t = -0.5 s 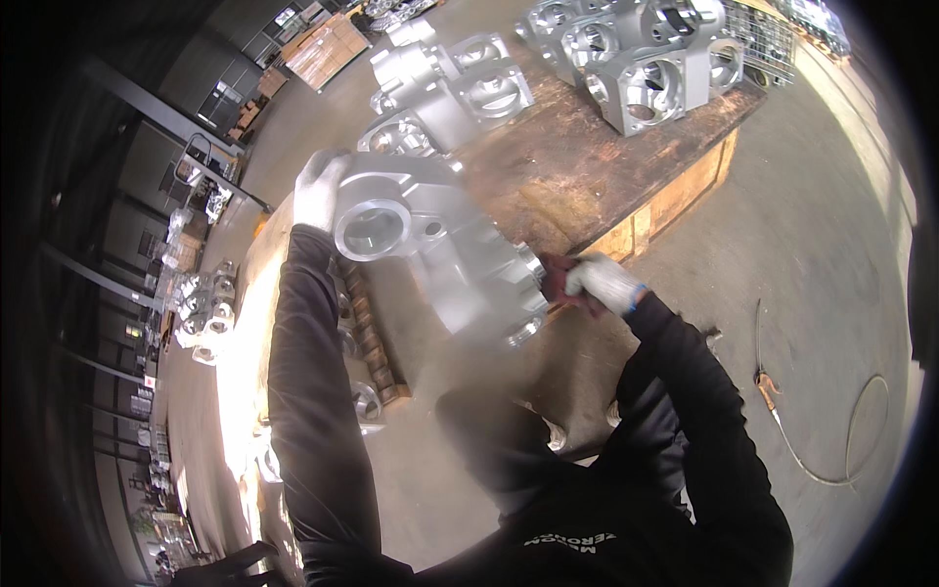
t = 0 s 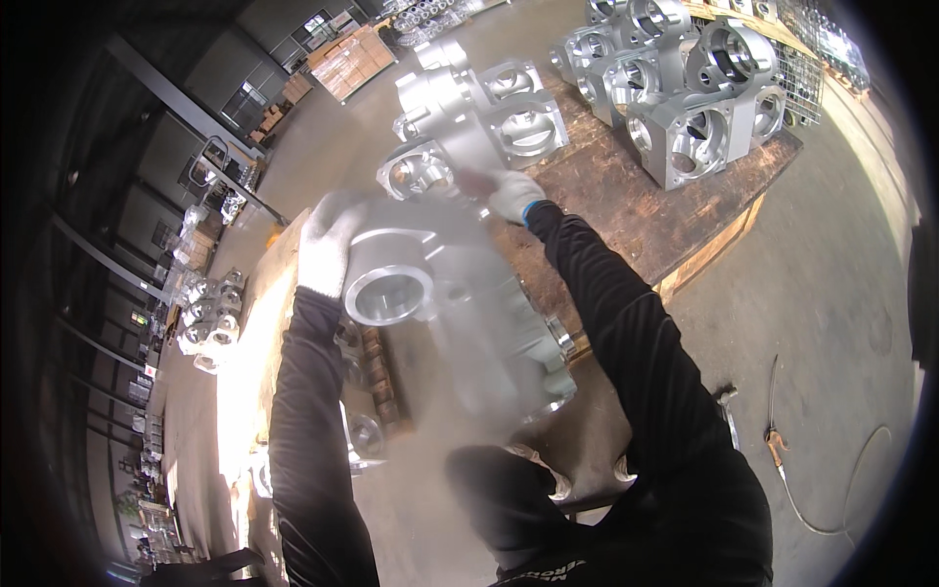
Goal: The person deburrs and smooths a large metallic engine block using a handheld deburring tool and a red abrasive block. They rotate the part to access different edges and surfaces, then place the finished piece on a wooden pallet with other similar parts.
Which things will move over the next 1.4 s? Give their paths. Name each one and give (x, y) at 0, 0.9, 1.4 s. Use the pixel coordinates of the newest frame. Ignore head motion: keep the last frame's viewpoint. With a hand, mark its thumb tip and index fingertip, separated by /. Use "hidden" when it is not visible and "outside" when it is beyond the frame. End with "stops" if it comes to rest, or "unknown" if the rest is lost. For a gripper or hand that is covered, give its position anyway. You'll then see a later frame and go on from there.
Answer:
red abrasive block: (478, 183) (529, 269) (737, 357)
left hand: (356, 212)/(361, 199) (367, 227)/(370, 199) (383, 187)/(374, 180)
right hand: (490, 196)/(482, 171) (530, 266)/(534, 266) (739, 362)/(754, 354)

